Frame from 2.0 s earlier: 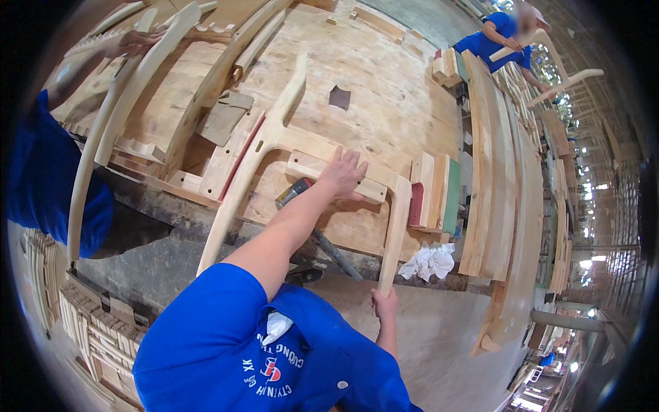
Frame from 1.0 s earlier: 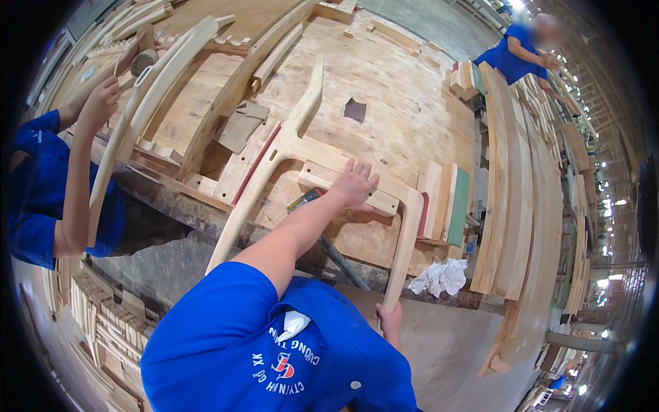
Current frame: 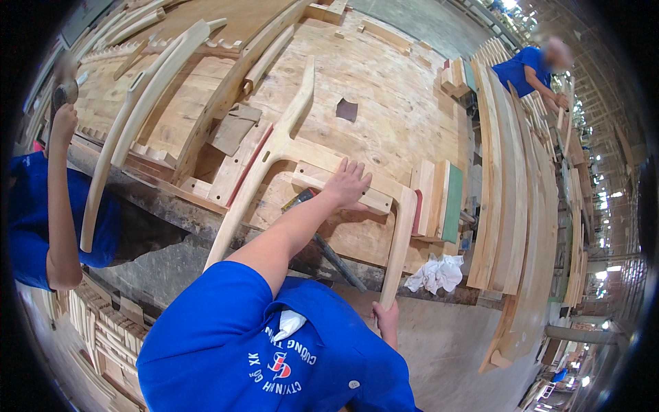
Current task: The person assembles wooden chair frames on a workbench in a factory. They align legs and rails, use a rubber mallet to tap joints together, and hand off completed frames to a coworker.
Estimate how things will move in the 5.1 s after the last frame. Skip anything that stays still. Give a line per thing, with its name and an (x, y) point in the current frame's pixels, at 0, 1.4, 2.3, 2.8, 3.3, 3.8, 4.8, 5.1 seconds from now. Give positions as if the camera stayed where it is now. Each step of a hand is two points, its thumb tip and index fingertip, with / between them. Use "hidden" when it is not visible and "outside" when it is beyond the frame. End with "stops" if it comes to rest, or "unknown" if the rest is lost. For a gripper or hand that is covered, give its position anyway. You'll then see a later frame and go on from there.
wooden chair side frame: (337, 161) (336, 161) (340, 166) (345, 168) (425, 160) (547, 211) (542, 172) (533, 160)
right hand: (374, 302)/(381, 300) (374, 302)/(381, 299) (373, 301)/(379, 299) (377, 302)/(376, 297) (400, 309)/(404, 304) (472, 286)/(471, 285) (497, 168)/(493, 160) (404, 202)/(401, 199)

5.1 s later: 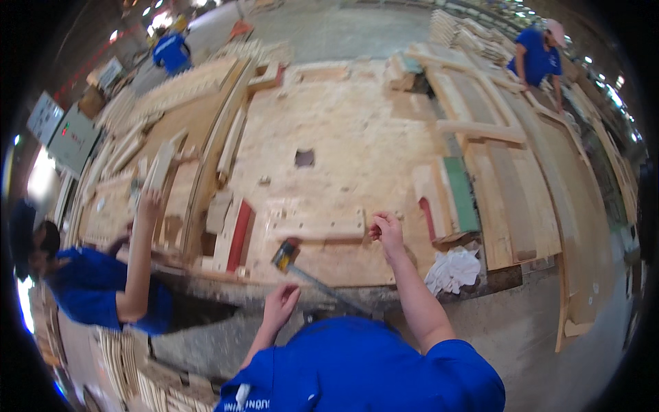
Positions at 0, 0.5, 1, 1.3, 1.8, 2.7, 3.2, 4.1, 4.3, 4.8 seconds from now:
left hand: (297, 292)/(296, 289) (298, 304)/(285, 283) (311, 308)/(288, 282) (313, 310)/(294, 285) (313, 310)/(293, 286) unknown
right hand: (376, 216)/(373, 214) (344, 279)/(349, 277) (346, 277)/(351, 277) stops

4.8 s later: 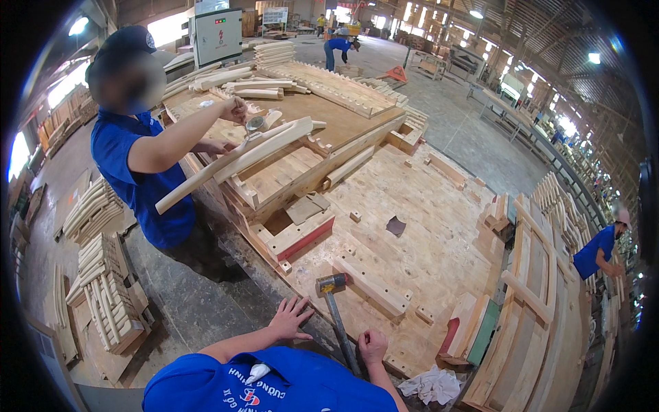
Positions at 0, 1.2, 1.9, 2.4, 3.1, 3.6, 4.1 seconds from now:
long curved wooden chair leg: (228, 159) (228, 159) (237, 152) (240, 152) (273, 109) (341, 224) (331, 233)

